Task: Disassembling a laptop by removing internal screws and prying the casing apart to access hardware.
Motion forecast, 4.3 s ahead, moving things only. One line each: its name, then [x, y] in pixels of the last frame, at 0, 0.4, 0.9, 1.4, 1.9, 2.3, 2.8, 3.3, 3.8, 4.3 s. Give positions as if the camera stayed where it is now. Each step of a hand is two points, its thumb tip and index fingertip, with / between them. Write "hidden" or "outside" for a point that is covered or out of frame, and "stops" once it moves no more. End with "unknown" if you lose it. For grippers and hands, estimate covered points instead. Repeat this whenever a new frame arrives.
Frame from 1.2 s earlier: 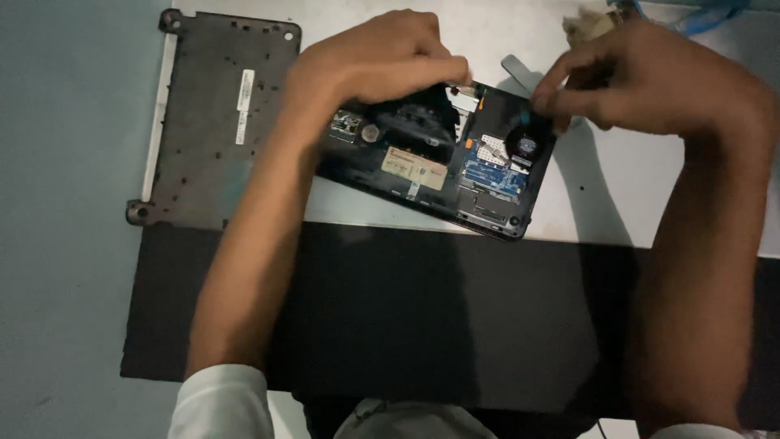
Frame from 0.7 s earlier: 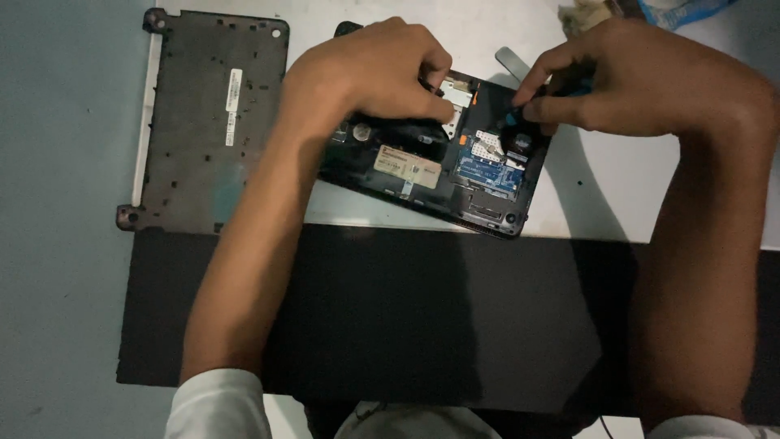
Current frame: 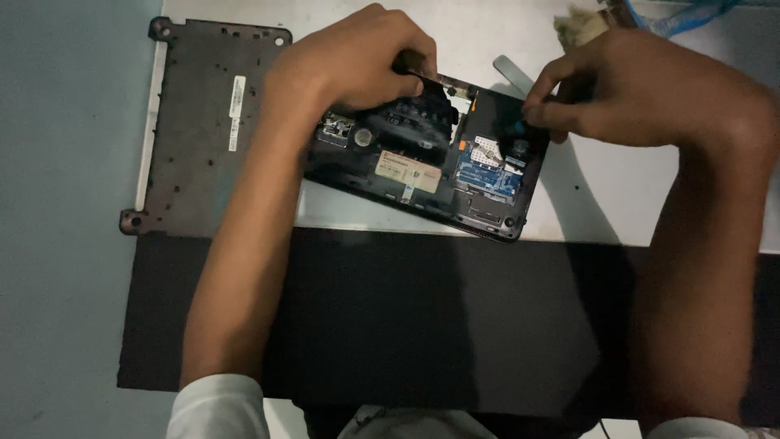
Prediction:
opened black laptop: [417, 141] [417, 141] [417, 141] [417, 141] [417, 141] [417, 141] [417, 141] [419, 134] [417, 133] [438, 130]
small blue and black screwdriver: [536, 117] [531, 142] [507, 118] [538, 94] [543, 111] [542, 112] [478, 89] [467, 69] [466, 77] [478, 74]
drive bracket with glossy black film: [408, 117] [406, 126] [416, 90] [406, 156] [396, 169] [399, 167] [406, 167] [406, 171] [403, 171] [408, 177]
left hand: [418, 84]/[426, 82] [411, 112]/[417, 104] [442, 86]/[430, 64] [411, 179]/[422, 163] [406, 171]/[417, 173] [411, 146]/[388, 143] [383, 167]/[372, 87] [382, 169]/[390, 78] [384, 169]/[387, 99] [376, 145]/[413, 67]
right hand: [541, 114]/[532, 123] [532, 140]/[536, 157] [510, 121]/[494, 125] [543, 89]/[539, 90] [548, 105]/[548, 114] [540, 107]/[548, 118] [483, 83]/[476, 72] [429, 141]/[465, 64] [436, 115]/[463, 74] [452, 100]/[485, 86]

